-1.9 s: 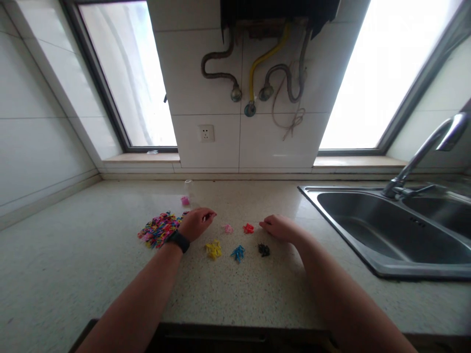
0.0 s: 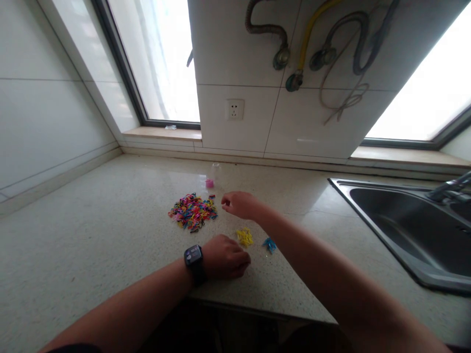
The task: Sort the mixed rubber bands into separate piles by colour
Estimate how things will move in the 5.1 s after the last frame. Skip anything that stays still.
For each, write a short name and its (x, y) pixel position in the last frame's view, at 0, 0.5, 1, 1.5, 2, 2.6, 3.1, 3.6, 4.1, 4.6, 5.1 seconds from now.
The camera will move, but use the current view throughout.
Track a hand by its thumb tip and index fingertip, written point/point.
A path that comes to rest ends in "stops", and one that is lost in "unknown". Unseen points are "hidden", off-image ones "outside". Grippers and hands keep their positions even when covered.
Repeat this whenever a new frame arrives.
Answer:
yellow rubber band: hidden (216, 205) (228, 207) (279, 205) (278, 208) (255, 230) (246, 238) (247, 236) (272, 213) (275, 214) (258, 225)
left hand: (245, 265)/(246, 264) (246, 265)/(247, 263) (244, 260)/(247, 260) (243, 257)/(248, 258) (242, 256)/(248, 257) (241, 241)/(244, 239) (242, 243)/(241, 242) (242, 243)/(239, 243) (240, 234)/(235, 235) stops
right hand: (224, 207)/(224, 205) (218, 209)/(219, 208) (230, 209)/(230, 209) (276, 207)/(277, 209) (274, 213)/(276, 214) (255, 238)/(257, 236) (247, 244)/(249, 243) (249, 240)/(250, 240) (272, 217)/(264, 220) (274, 220)/(269, 221) (258, 228)/(259, 227)

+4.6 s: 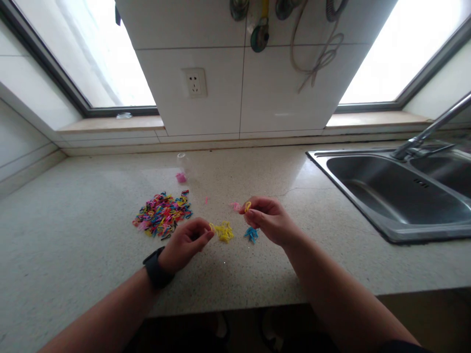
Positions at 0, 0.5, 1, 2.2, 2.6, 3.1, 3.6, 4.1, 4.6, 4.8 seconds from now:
yellow rubber band: (247, 206) (232, 220) (227, 230) hidden hidden hidden hidden hidden hidden hidden
left hand: (214, 233)/(210, 234) (214, 234)/(210, 234) (215, 233)/(210, 234) (210, 233)/(208, 234) (211, 234)/(206, 237) (217, 236)/(216, 238) (218, 236)/(218, 237) (216, 229)/(215, 233) (212, 222)/(210, 226) (205, 205)/(203, 208)
right hand: (245, 213)/(243, 214) (231, 224)/(234, 221) (228, 230)/(228, 226) (233, 216)/(238, 222) (234, 216)/(238, 222) (237, 214)/(239, 219) (243, 207)/(243, 212) (292, 175)/(287, 181) (285, 180)/(281, 185) (284, 179)/(280, 185)

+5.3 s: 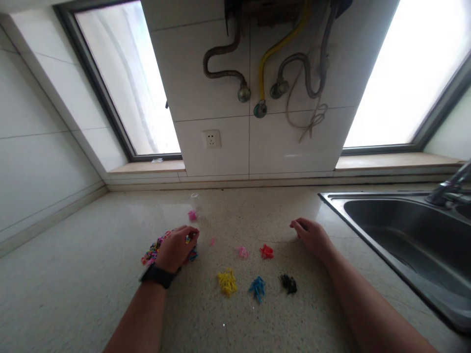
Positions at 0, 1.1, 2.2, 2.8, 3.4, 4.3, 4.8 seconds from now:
light pink rubber band: (213, 241) (213, 243) (238, 254) (237, 254) (239, 255) (238, 252) (236, 252)
left hand: (197, 235)/(199, 234) (211, 241)/(210, 245) (236, 258)/(236, 258) (233, 257)/(235, 258) (236, 259)/(236, 257) (235, 255)/(234, 255) (233, 253)/(232, 257)

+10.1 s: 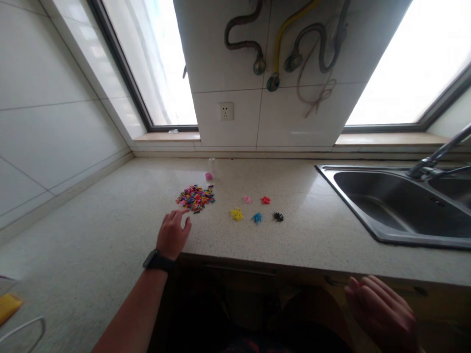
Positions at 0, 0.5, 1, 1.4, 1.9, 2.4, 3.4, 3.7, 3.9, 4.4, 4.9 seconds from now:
bright pink rubber band: hidden hidden (203, 200) (231, 189) (253, 184) (254, 185) (250, 183) (252, 192) (250, 195) (249, 199) (249, 198)
left hand: (189, 218)/(191, 210) (196, 206)/(195, 204) (203, 201)/(203, 200) (232, 188)/(232, 188) (252, 185)/(252, 185) (253, 185)/(253, 186) (249, 185)/(250, 183) (251, 194)/(253, 192) (249, 196)/(251, 194) stops
right hand: (345, 287)/(357, 307) (298, 224)/(307, 237) (267, 203)/(274, 211) (251, 196)/(257, 200) (251, 191)/(255, 189) (253, 193)/(256, 190) (262, 187)/(263, 188) stops

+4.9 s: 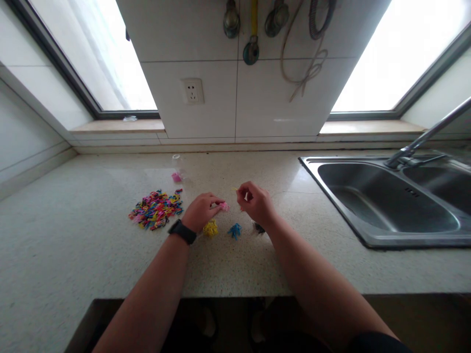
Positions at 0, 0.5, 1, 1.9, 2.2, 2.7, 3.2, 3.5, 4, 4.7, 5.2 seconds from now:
yellow rubber band: (236, 190) (235, 191) (235, 190) (232, 191) (231, 191) (214, 224) hidden hidden hidden hidden hidden
left hand: (224, 206)/(227, 204) (218, 201)/(222, 196) (212, 194)/(216, 193) (205, 189)/(208, 189) (204, 188)/(207, 188) (204, 187)/(208, 188) (205, 188)/(209, 189) (209, 192)/(214, 192) (220, 202)/(223, 201) (221, 203)/(225, 202) (156, 194)/(159, 189)
right hand: (240, 194)/(240, 194) (239, 195)/(239, 194) (238, 194)/(239, 194) (233, 193)/(234, 197) (232, 194)/(232, 199) (217, 223)/(218, 221) (225, 209)/(224, 210) (259, 182)/(256, 183) stops

